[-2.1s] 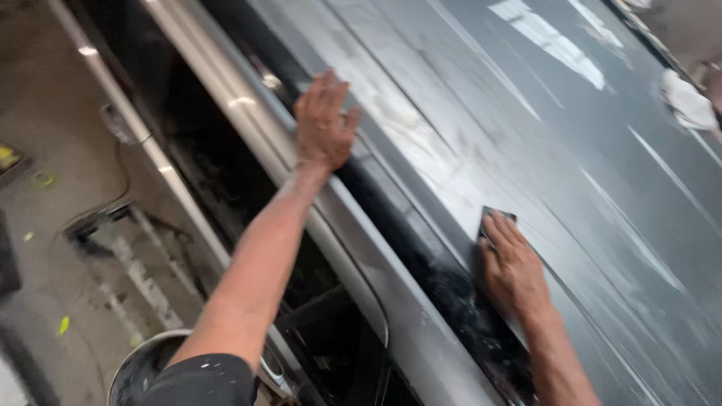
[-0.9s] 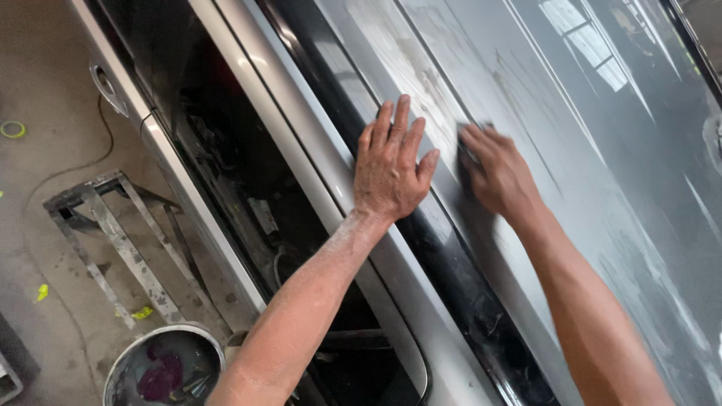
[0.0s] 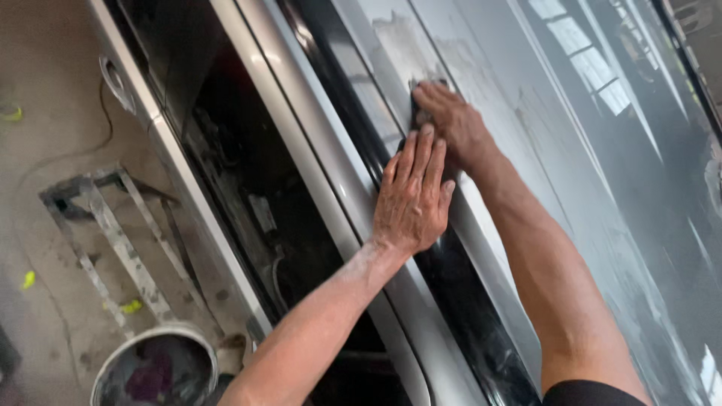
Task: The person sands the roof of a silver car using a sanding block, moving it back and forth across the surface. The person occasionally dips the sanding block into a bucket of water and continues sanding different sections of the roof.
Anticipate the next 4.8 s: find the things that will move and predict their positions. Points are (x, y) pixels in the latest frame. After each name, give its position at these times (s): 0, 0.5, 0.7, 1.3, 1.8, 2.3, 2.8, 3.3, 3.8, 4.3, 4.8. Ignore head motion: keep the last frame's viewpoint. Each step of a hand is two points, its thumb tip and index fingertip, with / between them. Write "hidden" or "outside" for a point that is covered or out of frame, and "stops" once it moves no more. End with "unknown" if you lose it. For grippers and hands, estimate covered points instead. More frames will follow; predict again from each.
small dark sanding block: (428, 96) (431, 93) (499, 184) (503, 155) (501, 126) (509, 123) (510, 101) (498, 80) (536, 153) (577, 219) (586, 230)
left hand: (451, 183)/(440, 139) (447, 190)/(440, 148) (446, 195)/(439, 155) (450, 199)/(441, 157) (449, 202)/(441, 161) (445, 204)/(439, 163) (445, 203)/(435, 157) (447, 206)/(435, 160) (441, 207)/(429, 162) (443, 205)/(433, 162) (433, 208)/(427, 166)
right hand: (423, 130)/(418, 91) (420, 120)/(421, 84) (486, 213)/(487, 178) (491, 172)/(489, 142) (495, 146)/(494, 120) (509, 135)/(510, 118) (504, 122)/(503, 98) (488, 91)/(487, 72) (526, 168)/(528, 144) (569, 235)/(570, 213) (577, 240)/(582, 217)

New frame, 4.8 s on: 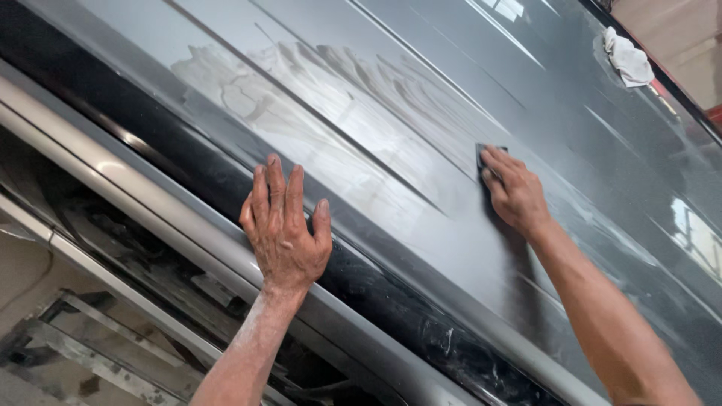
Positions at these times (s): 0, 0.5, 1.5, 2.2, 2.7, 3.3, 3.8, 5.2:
small dark sanding block: (490, 158) (508, 153) (444, 96) (549, 187) (427, 130) (424, 129) (405, 119) (446, 200)
right hand: (486, 171)/(482, 148) (505, 164)/(502, 146) (439, 104)/(437, 92) (541, 192)/(541, 174) (428, 150)/(421, 130) (426, 152)/(417, 130) (403, 116)/(428, 143) (444, 224)/(433, 195)

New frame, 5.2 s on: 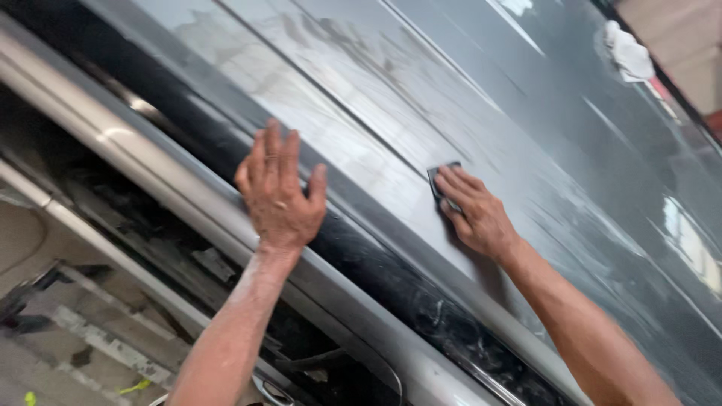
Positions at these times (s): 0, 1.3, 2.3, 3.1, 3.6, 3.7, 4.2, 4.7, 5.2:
small dark sanding block: (444, 180) (495, 237) (546, 256) (386, 185) (340, 138) (392, 180) (328, 106) (275, 55) (248, 30)
left hand: (320, 166)/(291, 131) (310, 168)/(291, 137) (299, 166)/(281, 138) (319, 158)/(298, 128) (321, 153)/(301, 125) (322, 156)/(303, 126) (322, 156)/(304, 127) (323, 158)/(310, 142) (322, 160)/(312, 150)
right hand: (441, 204)/(432, 175) (488, 243)/(492, 221) (541, 268)/(537, 248) (398, 220)/(381, 187) (353, 168)/(332, 138) (399, 204)/(382, 177) (335, 124)/(321, 101) (282, 72)/(276, 54) (255, 50)/(247, 30)

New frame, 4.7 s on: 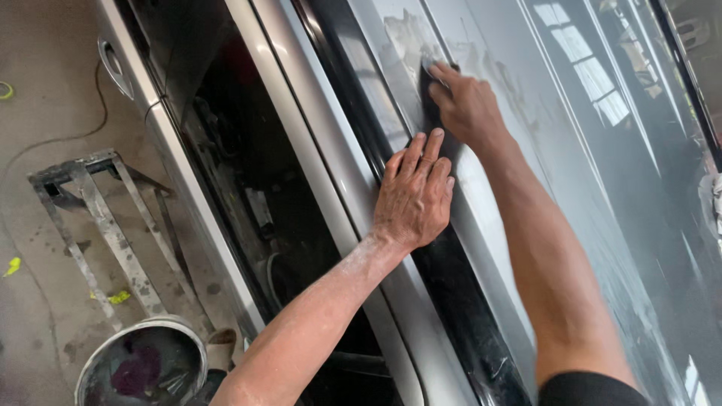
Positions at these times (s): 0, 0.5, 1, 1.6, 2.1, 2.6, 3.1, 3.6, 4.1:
small dark sanding block: (437, 72) (426, 42) (428, 48) (421, 67) (425, 52) (411, 13) (460, 110) (459, 77) (464, 52)
left hand: (450, 182)/(444, 162) (449, 183)/(443, 171) (450, 182)/(444, 169) (443, 188)/(446, 174) (444, 187)/(446, 174) (443, 196)/(443, 173) (444, 187)/(444, 175) stops
right hand: (436, 90)/(436, 72) (423, 61)/(423, 41) (422, 71)/(420, 45) (421, 94)/(415, 65) (426, 74)/(424, 52) (395, 18)/outside (450, 132)/(453, 102) (448, 92)/(448, 66) (460, 67)/(459, 49)

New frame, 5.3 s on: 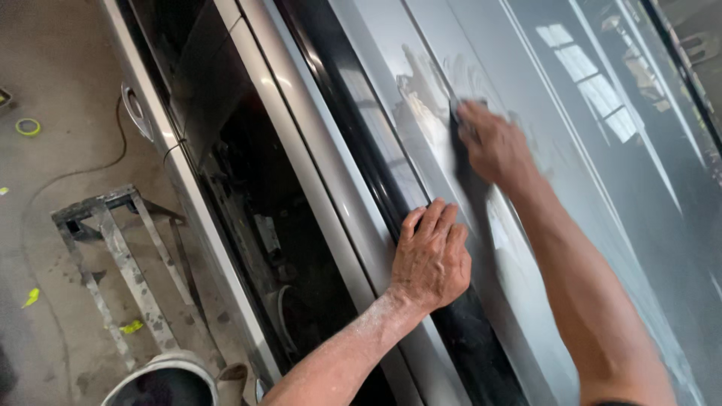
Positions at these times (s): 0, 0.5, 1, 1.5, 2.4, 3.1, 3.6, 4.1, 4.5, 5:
small dark sanding block: (466, 111) (467, 116) (465, 130) (472, 145) outside outside (592, 405) outside outside outside
left hand: (458, 243)/(457, 231) (460, 244)/(458, 232) (463, 242)/(460, 232) (463, 243)/(460, 228) (454, 229)/(455, 221) (247, 338)/(244, 315) outside outside unknown
right hand: (461, 131)/(459, 104) (460, 133)/(457, 107) (462, 149)/(456, 123) (470, 162)/(464, 137) outside outside outside outside outside outside

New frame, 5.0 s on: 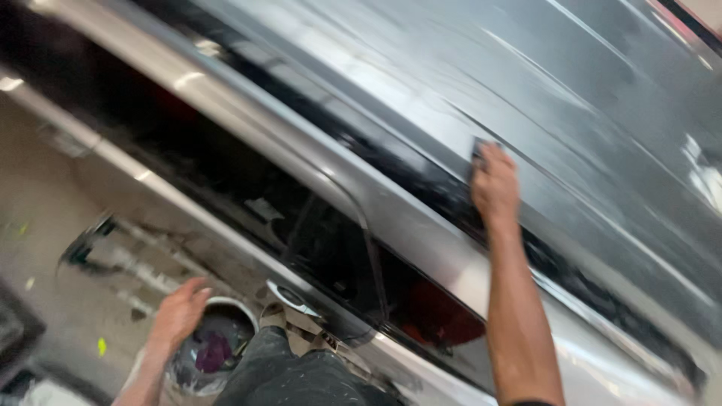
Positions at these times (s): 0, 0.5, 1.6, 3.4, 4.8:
small dark sanding block: (483, 151) (495, 148) hidden hidden (329, 33)
left hand: (207, 288)/(203, 277) outside/(159, 403) (236, 346)/(236, 352) (217, 328)/(214, 319) (331, 46)/(341, 28)
right hand: (478, 163)/(482, 147) (498, 164)/(497, 152) (458, 184)/(459, 169) (315, 345)/(315, 345) (374, 86)/(378, 66)

